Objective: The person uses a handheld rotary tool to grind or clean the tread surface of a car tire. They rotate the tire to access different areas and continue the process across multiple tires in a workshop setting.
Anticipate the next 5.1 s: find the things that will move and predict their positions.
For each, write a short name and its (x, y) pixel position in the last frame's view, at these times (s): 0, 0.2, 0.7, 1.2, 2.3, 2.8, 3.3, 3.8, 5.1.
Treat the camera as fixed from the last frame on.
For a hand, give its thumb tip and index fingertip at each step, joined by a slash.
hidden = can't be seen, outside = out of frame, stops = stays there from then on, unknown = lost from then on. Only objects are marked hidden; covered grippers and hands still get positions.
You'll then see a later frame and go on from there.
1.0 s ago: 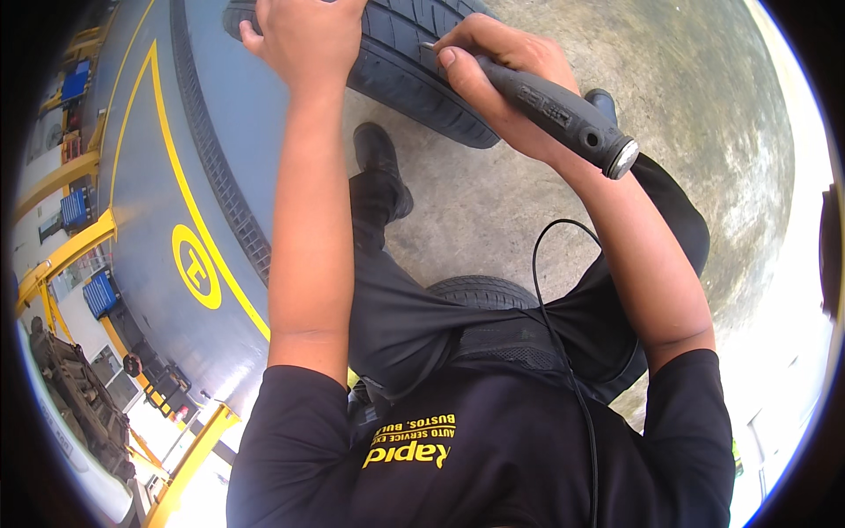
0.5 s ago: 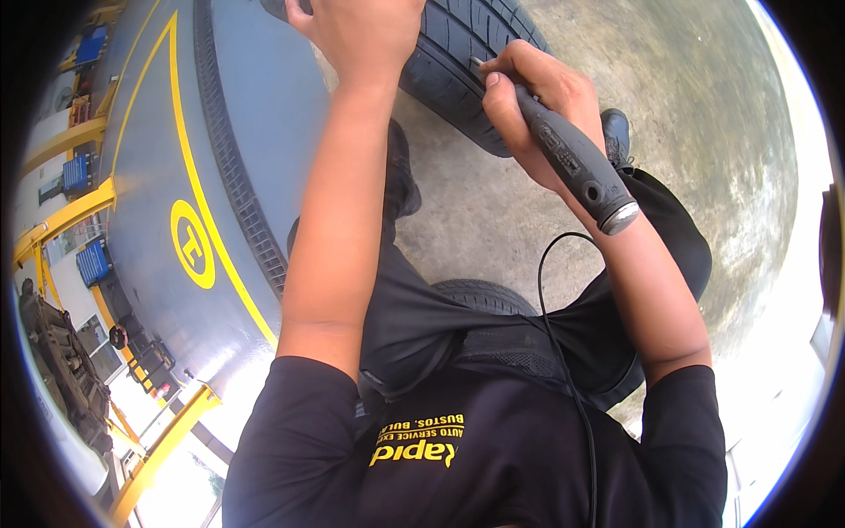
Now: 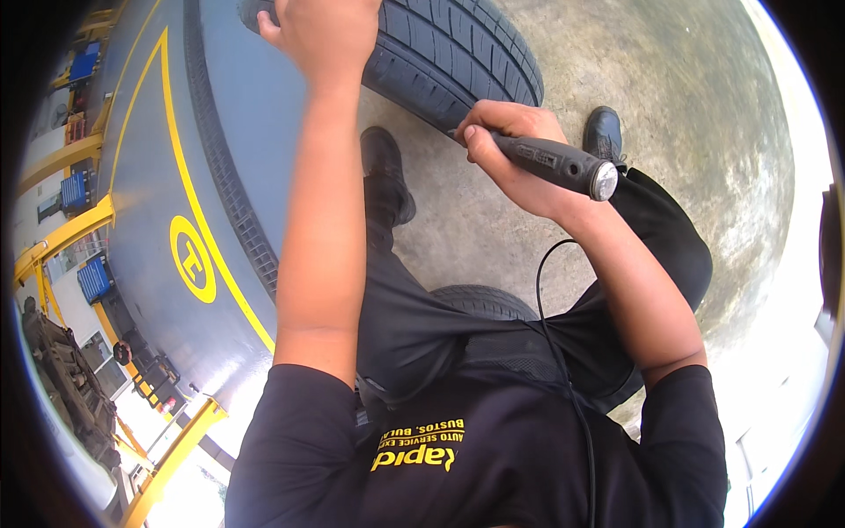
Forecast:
black car tire: (416, 55) (402, 54) (403, 53) (401, 55) (390, 50) (394, 53) (390, 53) (390, 53) (402, 60)
black-handled pointed tread tool: (539, 156) (548, 155) (540, 143) (508, 161) (581, 85) (551, 114) (548, 99) (564, 94) (556, 148)
right hand: (470, 137)/(474, 141) (470, 114)/(472, 106) (465, 93)/(465, 77) (447, 102)/(452, 85) (494, 52)/(471, 74) (466, 70)/(457, 70) (463, 75)/(456, 68) (484, 68)/(467, 71) (483, 104)/(476, 111)

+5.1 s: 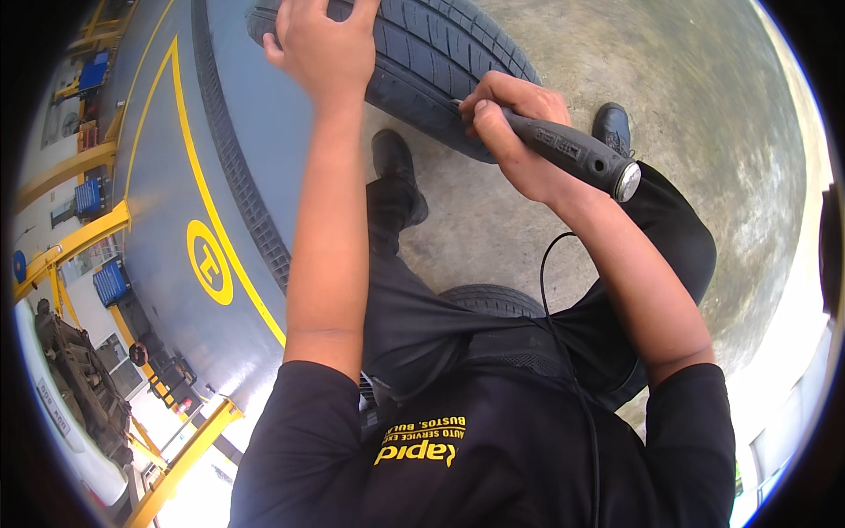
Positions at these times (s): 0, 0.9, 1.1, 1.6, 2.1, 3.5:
black car tire: (405, 63) (423, 68) (428, 71) (408, 73) (419, 77) (427, 83)
black-handled pointed tread tool: (557, 145) (563, 113) (555, 141) (543, 131) (496, 169) (549, 57)
right hand: (483, 104)/(478, 111) (484, 66)/(477, 73) (484, 99)/(478, 104) (468, 83)/(461, 76) (447, 115)/(445, 110) (469, 45)/(468, 74)

